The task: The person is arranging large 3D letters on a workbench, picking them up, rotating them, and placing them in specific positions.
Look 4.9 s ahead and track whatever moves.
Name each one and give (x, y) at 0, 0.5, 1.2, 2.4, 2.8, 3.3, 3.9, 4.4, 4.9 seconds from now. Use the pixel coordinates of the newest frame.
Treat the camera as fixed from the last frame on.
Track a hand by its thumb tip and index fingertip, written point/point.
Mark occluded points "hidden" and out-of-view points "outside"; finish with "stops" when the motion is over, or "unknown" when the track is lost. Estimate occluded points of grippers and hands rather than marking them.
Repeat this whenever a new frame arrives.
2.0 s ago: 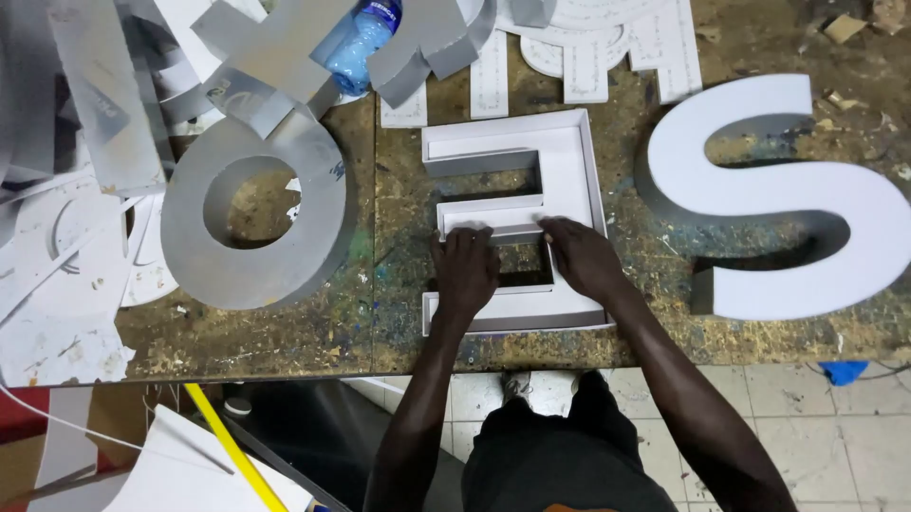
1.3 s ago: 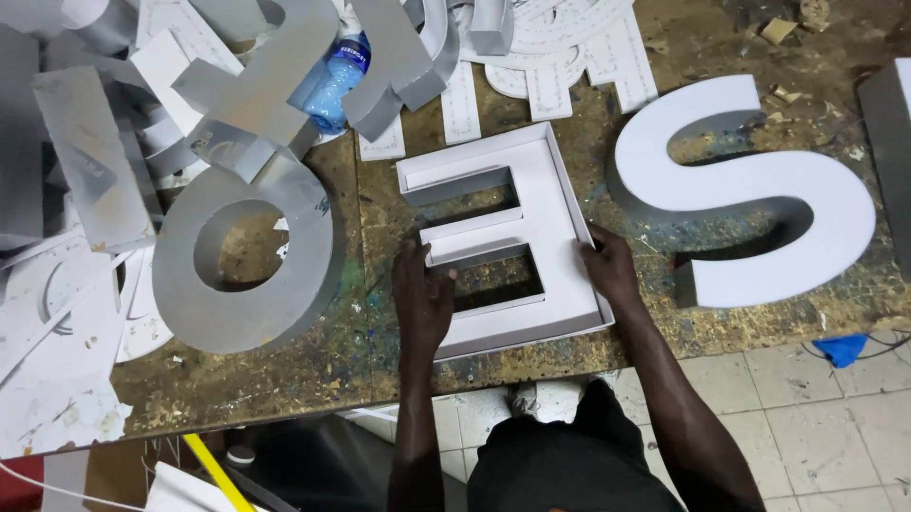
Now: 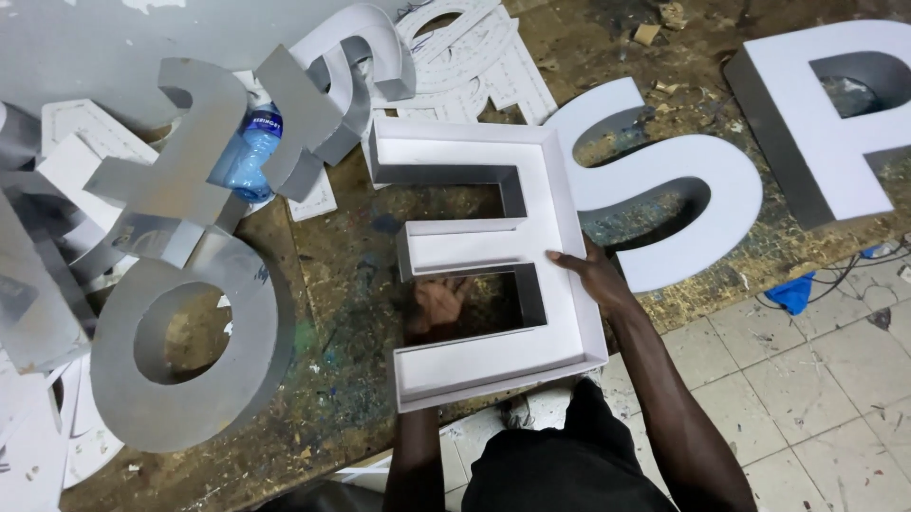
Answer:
white 3D letter E: (491, 253) (483, 229) (675, 126) (804, 40) (904, 3) outside outside outside outside
left hand: (418, 267)/(436, 256) (490, 226)/(481, 210) (690, 181)/(621, 174) outside outside outside outside outside outside
right hand: (551, 255)/(558, 227) (590, 343)/(565, 269) (813, 196)/(807, 177) outside outside outside outside outside outside

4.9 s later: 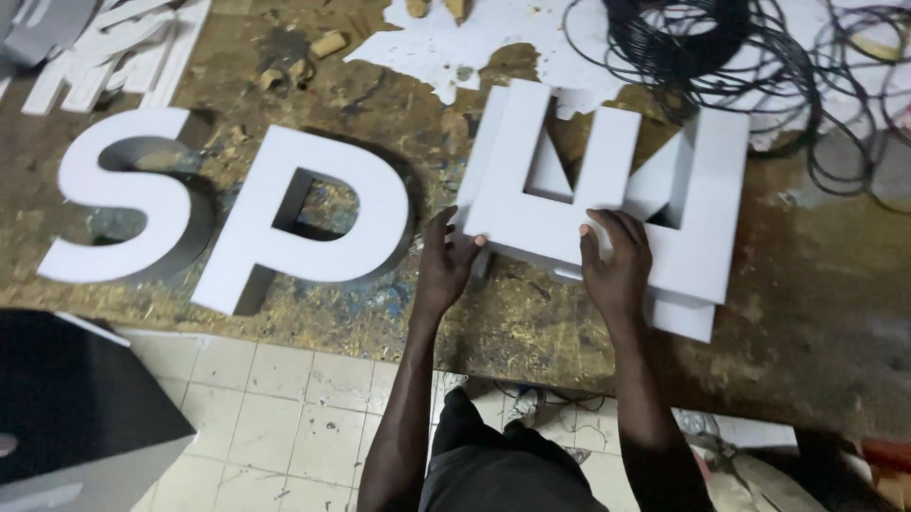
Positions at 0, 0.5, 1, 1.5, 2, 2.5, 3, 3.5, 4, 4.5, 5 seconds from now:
white 3D letter E: (601, 192) (556, 196) stops
hollow 3D letter P shell: (306, 220) (306, 220) (301, 215) (293, 218) (245, 183) (187, 170) (144, 177) (133, 177) stops
flat white P backing panel: hidden hidden hidden hidden (288, 213) (318, 217) (323, 172) (255, 160) (234, 138) (169, 110) (176, 148)
left hand: (487, 234)/(454, 207) (322, 253)/(316, 238) (184, 259)/(185, 248) (182, 266)/(200, 252) (176, 246)/(190, 226) (194, 247)/(234, 226) (210, 250)/(234, 214) (312, 322)/(337, 334) (219, 257)/(186, 188) (238, 200)/(236, 186) (173, 165)/(200, 161)
right hand: (588, 228)/(587, 212) (370, 270)/(363, 255) (269, 281)/(254, 230) (287, 281)/(266, 222) (247, 248)/(203, 212) (301, 283)/(291, 246) (294, 234)/(299, 223) (250, 230)/(225, 197) (230, 215)/(202, 186) (112, 255)/(110, 251) (218, 173)/(271, 154)

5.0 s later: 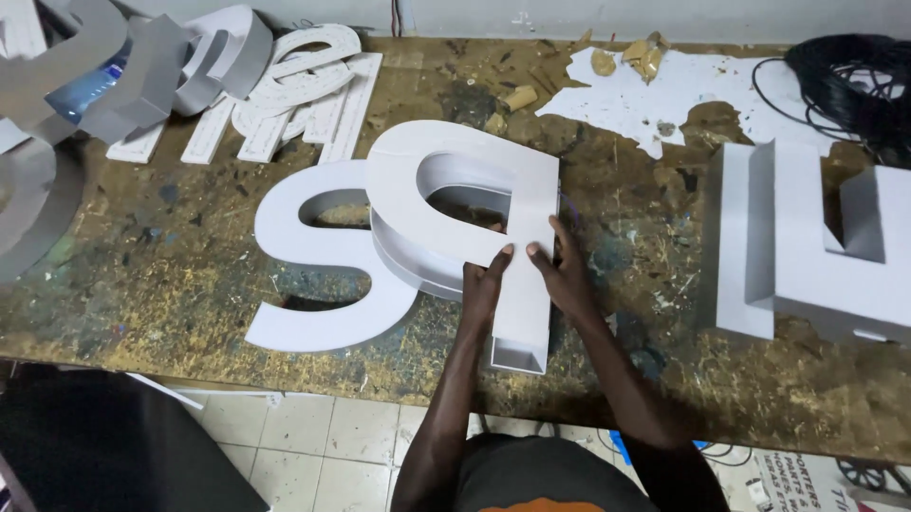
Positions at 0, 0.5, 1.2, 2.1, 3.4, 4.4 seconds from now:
flat white P backing panel: (477, 213) (461, 226) (461, 225) (480, 244) (488, 259) (488, 254)
left hand: (516, 235)/(510, 228) (489, 257)/(479, 237) (506, 255)/(495, 269) (515, 289)/(521, 280) (524, 313)/(526, 336) (512, 317)/(511, 270)
right hand: (526, 240)/(549, 218) (548, 203)/(551, 178) (544, 195)/(549, 185) (551, 224)/(568, 209) (549, 242)/(558, 222) (568, 236)/(562, 222)

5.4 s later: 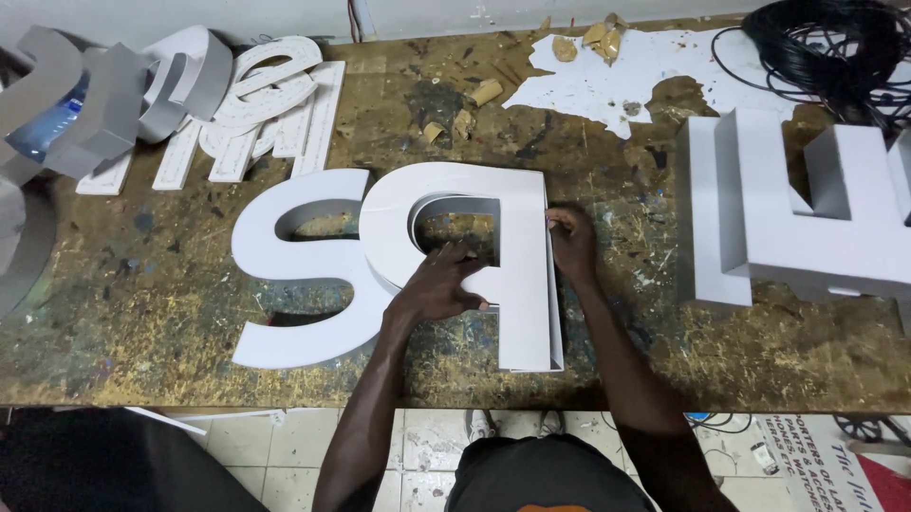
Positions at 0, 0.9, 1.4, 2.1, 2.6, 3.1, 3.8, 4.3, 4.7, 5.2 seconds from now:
left hand: (487, 309)/(488, 267) (497, 305)/(495, 258) (496, 308)/(494, 262) (500, 308)/(498, 261) (498, 307)/(489, 271) (499, 304)/(493, 264) (496, 306)/(492, 266) (501, 303)/(493, 270) (511, 305)/(501, 269) (518, 303)/(505, 270)
right hand: (551, 220)/(546, 210) (546, 223)/(541, 205) (541, 210)/(544, 201) (538, 182)/(542, 199) (523, 198)/(541, 199) (549, 228)/(555, 214) (531, 235)/(540, 214) (531, 239)/(539, 216) (532, 235)/(533, 214) (518, 245)/(532, 217)

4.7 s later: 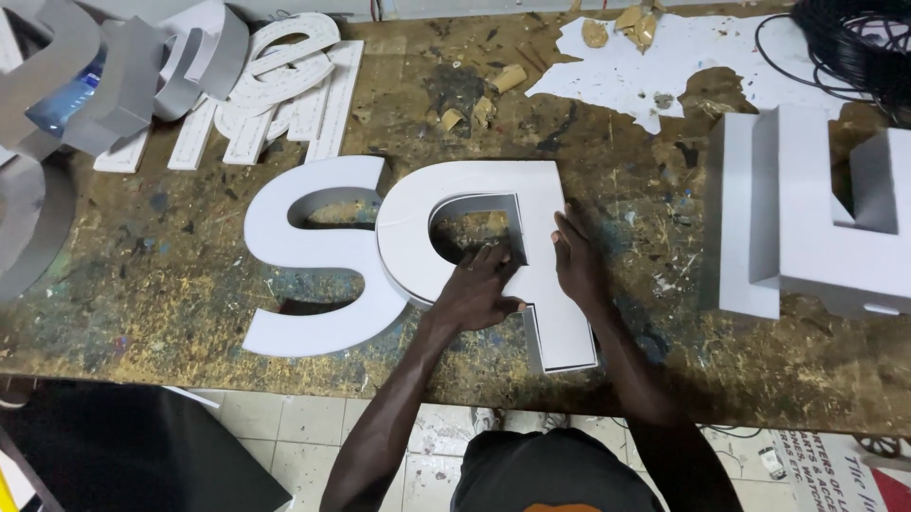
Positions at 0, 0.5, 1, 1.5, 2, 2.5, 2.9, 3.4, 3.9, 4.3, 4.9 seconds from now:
left hand: (528, 307)/(519, 268) (536, 306)/(523, 270) (457, 248)/(428, 213) (452, 255)/(437, 212) (505, 298)/(493, 253) (505, 278)/(489, 239) (505, 280)/(493, 257) (541, 257)/(521, 244) (542, 259)/(519, 268) (526, 248)/(516, 240) (439, 236)/(407, 207)
right hand: (553, 233)/(555, 211) (537, 243)/(554, 214) (501, 224)/(510, 191) (502, 193)/(503, 159) (501, 186)/(492, 154) (502, 199)/(500, 159) (510, 202)/(509, 172) (509, 204)/(500, 173) (509, 211)/(503, 171) (505, 208)/(505, 175) (509, 211)/(508, 177)

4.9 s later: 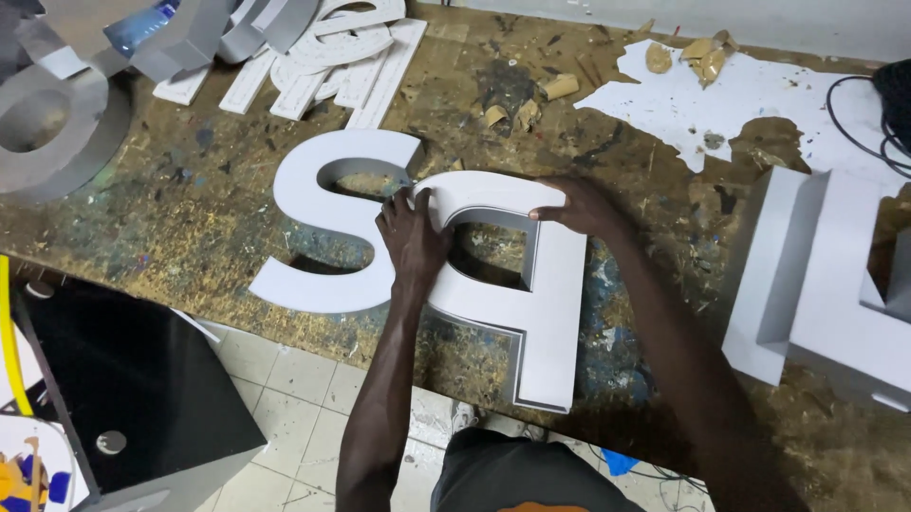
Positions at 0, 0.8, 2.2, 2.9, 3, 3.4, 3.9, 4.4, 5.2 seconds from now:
left hand: (453, 227)/(429, 192) (459, 217)/(432, 191) (450, 233)/(426, 202) (459, 220)/(431, 177) (456, 217)/(434, 173) (454, 205)/(423, 174) (449, 212)/(420, 174) (436, 224)/(418, 182) (424, 231)/(416, 205)
right hand: (527, 218)/(535, 184) (555, 199)/(564, 188) (542, 243)/(567, 218) (536, 240)/(558, 213) (535, 240)/(557, 213) (526, 234)/(555, 208) (528, 233)/(536, 214) (514, 245)/(522, 216) (529, 253)/(534, 229)

